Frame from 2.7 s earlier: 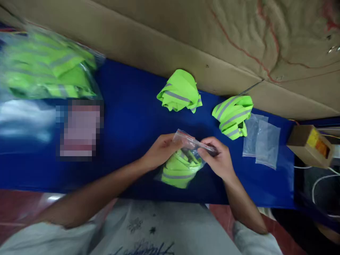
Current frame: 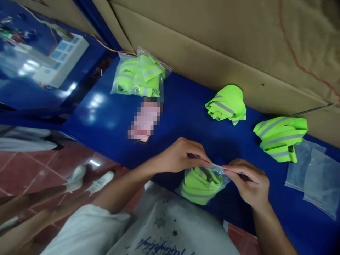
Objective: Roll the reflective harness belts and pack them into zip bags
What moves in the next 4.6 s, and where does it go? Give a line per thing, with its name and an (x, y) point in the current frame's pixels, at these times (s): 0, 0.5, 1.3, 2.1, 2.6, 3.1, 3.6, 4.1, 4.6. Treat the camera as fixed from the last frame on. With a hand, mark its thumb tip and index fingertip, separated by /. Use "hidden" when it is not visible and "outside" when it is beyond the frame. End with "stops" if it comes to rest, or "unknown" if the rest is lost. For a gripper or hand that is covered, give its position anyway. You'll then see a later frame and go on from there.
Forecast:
zip bag with rolled neon harness: (203, 183) (192, 142) (177, 92) (175, 88) stops
neon reflective harness belt: (227, 105) (227, 105) (227, 105) (227, 105) (233, 111) (232, 141) (225, 152) (234, 140) (226, 155)
left hand: (211, 165)/(213, 165) (204, 192)/(210, 145) (173, 93)/(168, 79) (211, 131)/(215, 118) (226, 122)/(229, 102) (223, 155)/(227, 126) (218, 138)/(219, 118) (211, 135)/(215, 126) (214, 154)/(222, 144)

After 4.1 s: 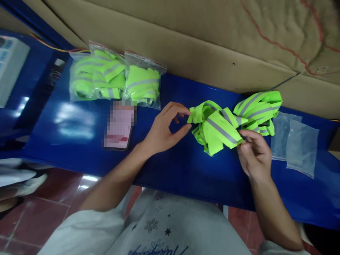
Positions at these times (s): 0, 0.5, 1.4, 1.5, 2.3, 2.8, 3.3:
neon reflective harness belt: (214, 127) (210, 143) (217, 149) (220, 149) (209, 144) (209, 141) (207, 136)
left hand: (190, 126)/(193, 117) (198, 146)/(205, 134) (211, 186)/(227, 138) (214, 199)/(230, 142) (201, 141)/(200, 137) (201, 144)/(205, 122) (200, 147)/(216, 144)
right hand: (238, 144)/(238, 132) (230, 146)/(227, 147) (233, 149)/(238, 142) (238, 160)/(247, 143) (247, 138)/(241, 135) (213, 153)/(220, 133) (217, 149)/(211, 141)

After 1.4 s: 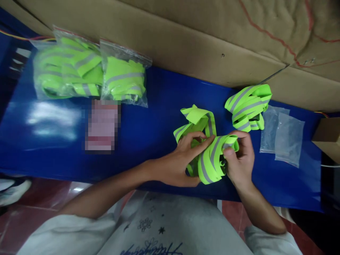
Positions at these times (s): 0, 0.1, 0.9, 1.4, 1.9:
neon reflective harness belt: (207, 147) (210, 147) (199, 143) (199, 140) (197, 134)
left hand: (202, 185)/(217, 136) (205, 197)/(219, 140) (190, 140)/(189, 136) (190, 143)/(192, 120) (191, 146)/(207, 142)
right hand: (223, 147)/(228, 139) (227, 158)/(237, 140) (237, 134)/(231, 131) (204, 151)/(210, 130) (207, 147)/(202, 139)

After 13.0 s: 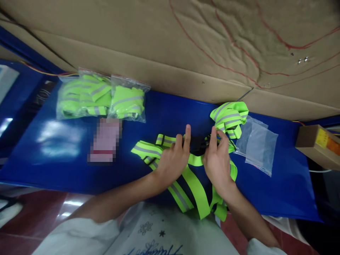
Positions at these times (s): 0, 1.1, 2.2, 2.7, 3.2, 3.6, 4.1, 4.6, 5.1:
neon reflective harness belt: (193, 170) (193, 162) (228, 189) (280, 221) (223, 187) (177, 172) (174, 171) (167, 168) (179, 168)
left hand: (184, 147)/(188, 127) (107, 158)/(107, 145) unknown
right hand: (212, 147)/(214, 125) (209, 147)/(208, 130) unknown

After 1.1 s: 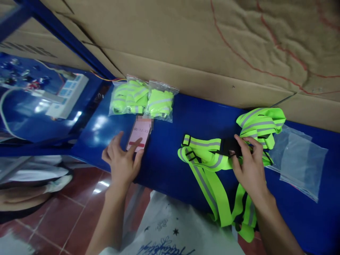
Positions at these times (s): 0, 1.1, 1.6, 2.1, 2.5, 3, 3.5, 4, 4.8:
neon reflective harness belt: (215, 166) (273, 199) outside (260, 197) (199, 173) (196, 172) (190, 168) (200, 170) (198, 172)

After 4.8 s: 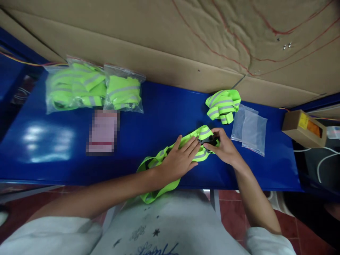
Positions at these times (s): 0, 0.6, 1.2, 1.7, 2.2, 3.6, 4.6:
neon reflective harness belt: (178, 157) (183, 150) (187, 155) (190, 152) (187, 154) (193, 143) (192, 142)
left hand: (198, 163)/(202, 145) (190, 162)/(196, 144) (198, 161)/(203, 150) (197, 169)/(201, 152) (187, 169)/(193, 144) (188, 163)/(190, 147) (186, 154)/(193, 142)
right hand: (204, 143)/(210, 133) (214, 135)/(216, 133) (209, 146)/(203, 134) (201, 143)/(207, 133) (197, 143)/(193, 137) (205, 130)/(205, 120) (203, 134)/(199, 126)

